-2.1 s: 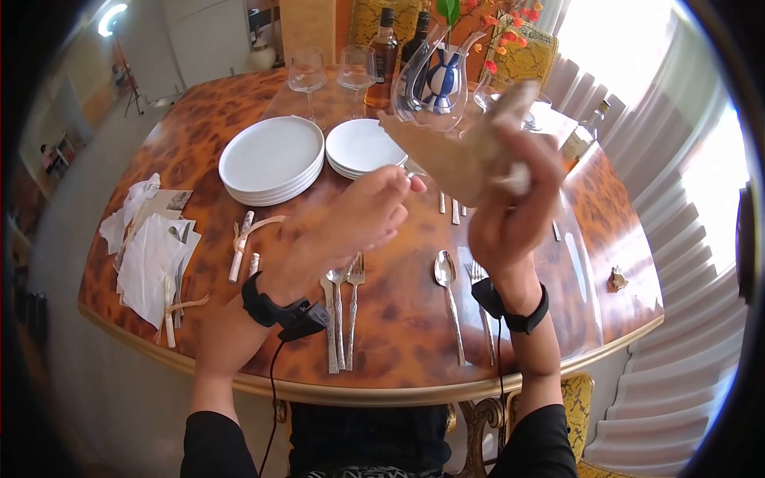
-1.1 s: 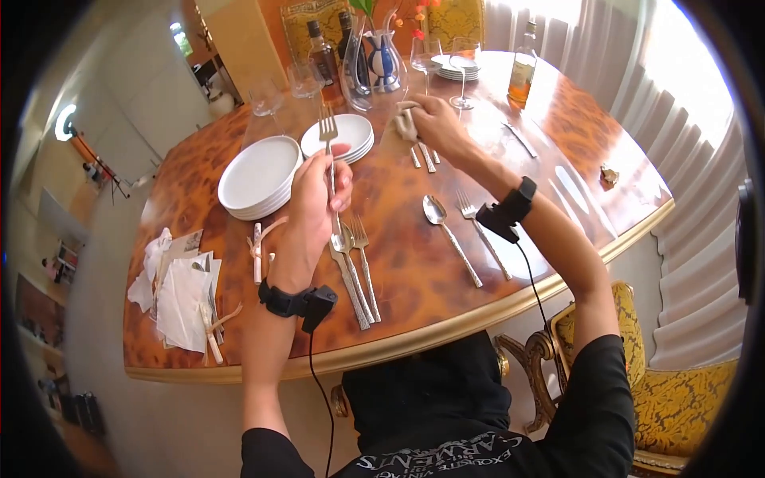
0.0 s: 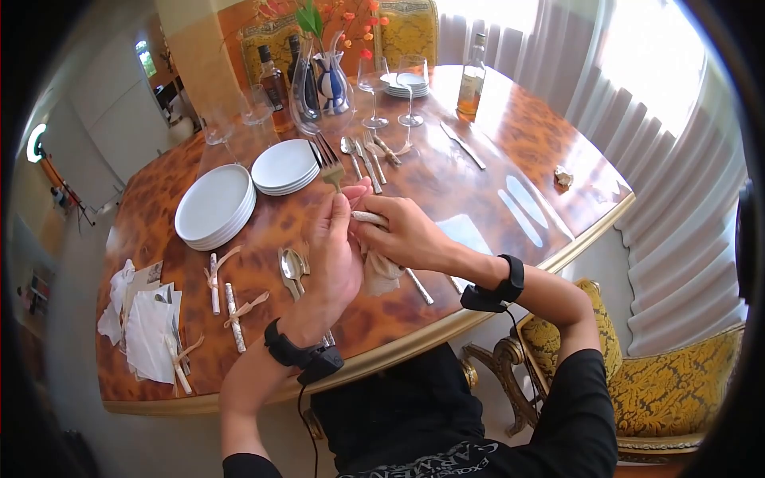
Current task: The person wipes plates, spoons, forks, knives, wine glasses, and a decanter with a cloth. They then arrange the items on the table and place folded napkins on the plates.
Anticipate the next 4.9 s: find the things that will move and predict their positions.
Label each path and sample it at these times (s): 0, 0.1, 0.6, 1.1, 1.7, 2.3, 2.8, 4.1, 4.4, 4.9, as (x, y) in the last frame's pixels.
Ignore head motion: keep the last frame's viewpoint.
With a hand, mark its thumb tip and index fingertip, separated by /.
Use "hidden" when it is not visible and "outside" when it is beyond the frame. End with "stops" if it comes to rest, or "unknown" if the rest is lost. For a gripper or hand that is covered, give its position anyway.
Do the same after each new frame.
beige wiping cloth: (380, 261) (378, 259) (446, 229) (503, 206) (490, 171) (463, 152) (434, 181) (427, 181) stops
silver fork: (345, 206) (348, 202) (415, 185) (476, 171) (476, 139) hidden hidden (447, 146) stops
left hand: (338, 196)/(361, 190) (333, 196)/(358, 186) (235, 227)/(242, 220) (221, 242)/(230, 239) (225, 241)/(234, 238) (213, 240)/(221, 239) (218, 242)/(227, 240) (102, 290)/(109, 287) (165, 322)/(160, 323) (178, 336)/(171, 340)
right hand: (357, 228)/(361, 226) (356, 226)/(360, 225) (421, 198)/(436, 207) (483, 175)/(495, 186) (475, 149)/(485, 156) (451, 131)/(461, 132) (430, 149)/(422, 164) (425, 169)/(420, 173) stops

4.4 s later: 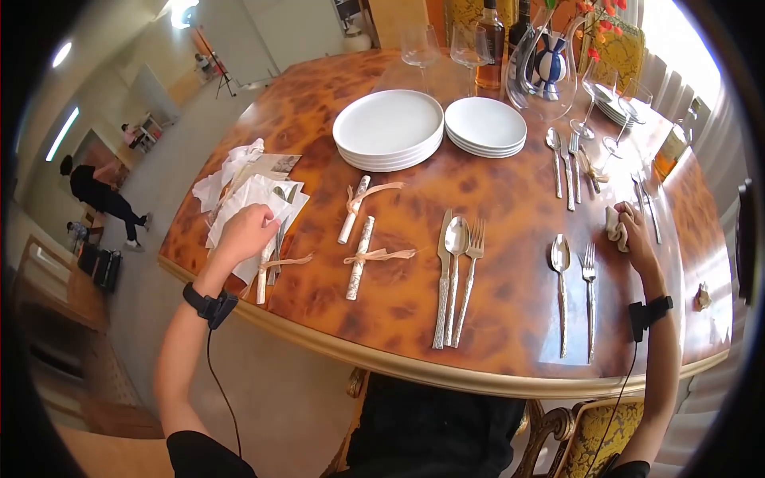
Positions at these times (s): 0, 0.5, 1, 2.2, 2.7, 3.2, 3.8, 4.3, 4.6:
beige wiping cloth: (616, 228) (615, 227) (617, 227) (607, 88) (606, 92) (536, 105) (478, 90) (514, 183) (538, 135)
large silver spoon: (280, 195) (280, 195) (303, 186) (568, 135) (565, 141) (537, 121) (500, 98) (463, 103) (527, 172)
left hand: (274, 221)/(268, 219) (281, 240)/(270, 240) (290, 201)/(291, 211) (576, 143)/(570, 165) (549, 150)/(546, 136) (546, 131)/(557, 129) (499, 81)/(517, 97) (427, 39)/(456, 59) (498, 77)/(531, 111)
right hand: (620, 215)/(614, 216) (620, 214)/(615, 216) (623, 215)/(617, 216) (619, 88)/(615, 73) (619, 94)/(628, 78) (559, 141)/(542, 91) (522, 171)/(503, 127) (552, 169)/(536, 150) (556, 135)/(553, 94)

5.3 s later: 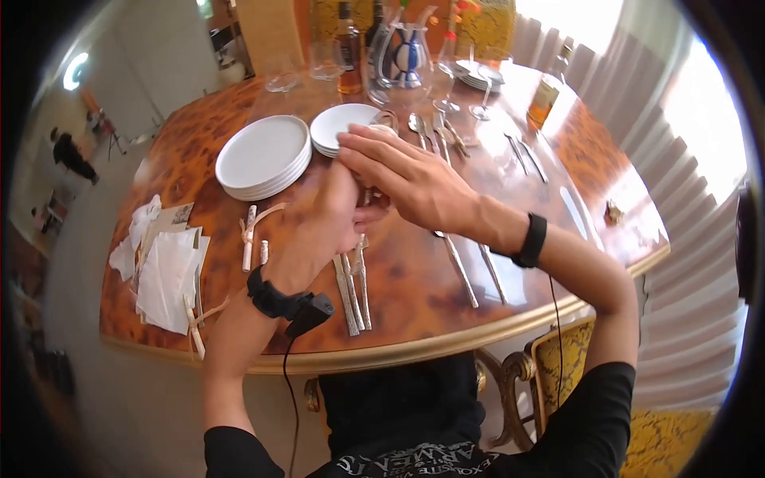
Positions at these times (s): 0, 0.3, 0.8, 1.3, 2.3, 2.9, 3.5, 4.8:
beige wiping cloth: (382, 127) (449, 135) (476, 257) (560, 165) (529, 145) (497, 183) (481, 220) (462, 61)
large silver spoon: (383, 169) (389, 171) (463, 177) (553, 135) (537, 142) stops
silver table knife: (196, 275) (196, 275) (196, 275) (196, 275) (196, 275) (196, 275) (196, 283) (421, 101)
left hand: (350, 140)/(387, 164) (387, 141)/(429, 173) (443, 137)/(469, 143) (249, 194)/(261, 188) (215, 207)/(215, 197) (181, 194)/(179, 190) (202, 287)/(188, 291) (412, 104)/(421, 107)
right hand: (374, 188)/(348, 151) (454, 117)/(444, 99) (485, 217)/(481, 225) (561, 144)/(560, 155) (533, 122)/(534, 126) (500, 139)/(498, 155) (478, 178)/(479, 194) (482, 63)/(478, 47)

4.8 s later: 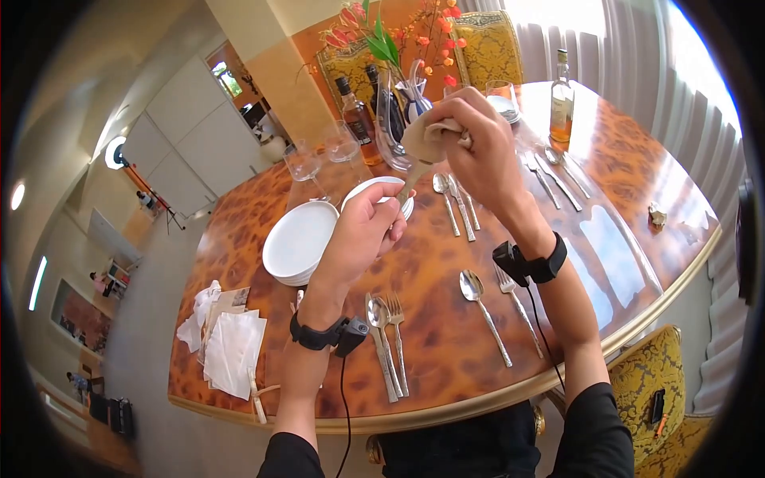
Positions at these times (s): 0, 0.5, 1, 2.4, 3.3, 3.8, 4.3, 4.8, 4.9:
beige wiping cloth: (430, 139) (375, 217) (418, 139) (371, 181) (412, 171) (379, 222) (376, 243) (364, 263) (370, 279)
silver table knife: (405, 191) (365, 219) (390, 195) (383, 211) (361, 251) (378, 242) (384, 246) (351, 237) (348, 237)
left hand: (398, 197)/(410, 194) (373, 215)/(377, 203) (380, 216)/(383, 210) (383, 211)/(400, 214) (363, 244)/(370, 242) (380, 232)/(392, 229) (362, 225)/(390, 223) (349, 223)/(362, 226) (346, 225)/(357, 225)
right hand: (451, 133)/(441, 118) (390, 219)/(359, 198) (440, 138)/(437, 132) (417, 193)/(380, 178) (438, 166)/(420, 161) (406, 218)/(393, 207) (405, 261)/(382, 247) (402, 279)/(379, 273) (405, 289)/(388, 285)

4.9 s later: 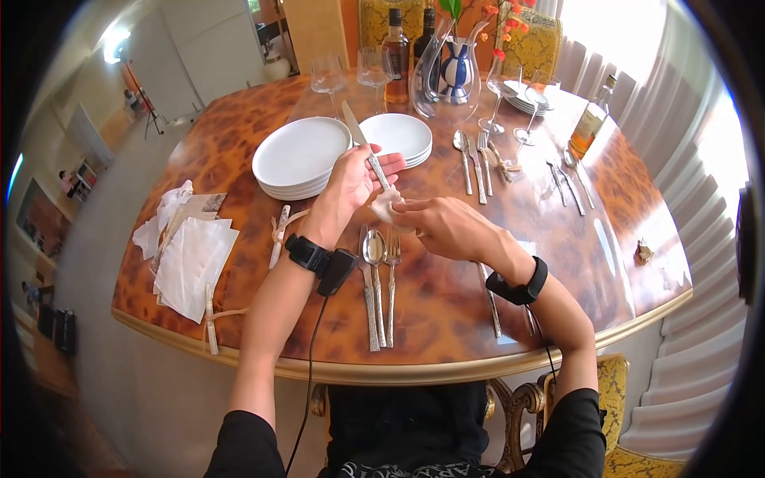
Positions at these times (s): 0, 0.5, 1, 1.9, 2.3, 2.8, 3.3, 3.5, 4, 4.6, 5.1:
beige wiping cloth: (386, 207) (434, 149) (402, 163) (447, 162) (390, 211) (418, 193) (521, 195) (530, 189) (523, 206) stops
silver table knife: (371, 155) (392, 177) (404, 180) (405, 219) (392, 153) (372, 150) (364, 150) (374, 157) (420, 187) (602, 271) (533, 285)
left hand: (368, 145)/(379, 149) (400, 151)/(411, 159) (393, 146)/(419, 152) (430, 147)/(474, 188) (385, 124)/(419, 128) (349, 117)/(392, 110) (324, 115)/(364, 106) (337, 120)/(376, 114) (407, 142)/(443, 143) (365, 123)/(383, 114) (310, 172)/(323, 166)
right hand: (422, 227)/(403, 218) (457, 148)/(445, 139) (427, 189)/(410, 156) (461, 148)/(458, 139) (413, 222)/(403, 206) (431, 210)/(428, 189) (536, 189)/(533, 187) (541, 186)/(540, 182) (453, 238)/(441, 254) (610, 286)/(604, 296) (552, 299)/(542, 316)

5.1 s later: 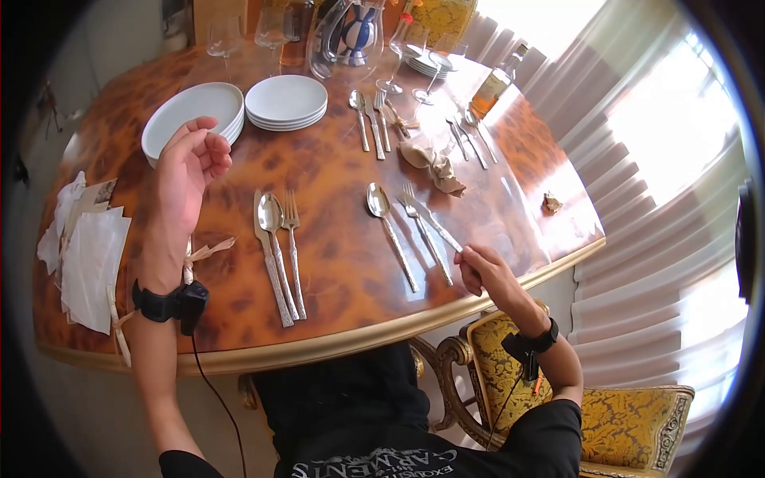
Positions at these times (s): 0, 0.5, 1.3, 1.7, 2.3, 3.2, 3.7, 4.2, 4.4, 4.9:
silver table knife: (445, 235) (412, 241) stops
small silver spoon: (360, 118) (360, 118) (360, 118) (360, 118) (360, 118) (360, 118) (360, 117) (340, 118) stops
left hand: (201, 130)/(214, 124) (186, 142)/(197, 136) (180, 140)/(189, 147) (200, 149)/(208, 162) (216, 155)/(218, 166) stops
right hand: (467, 247)/(459, 265) (436, 269)/(442, 267) (426, 152)/(427, 169) (416, 146)/(414, 159) (414, 151)/(411, 164) (383, 110)/(390, 111) (360, 119)/(371, 121) (338, 114)/(350, 118) (333, 115)/(344, 119) (342, 115)/(347, 124)

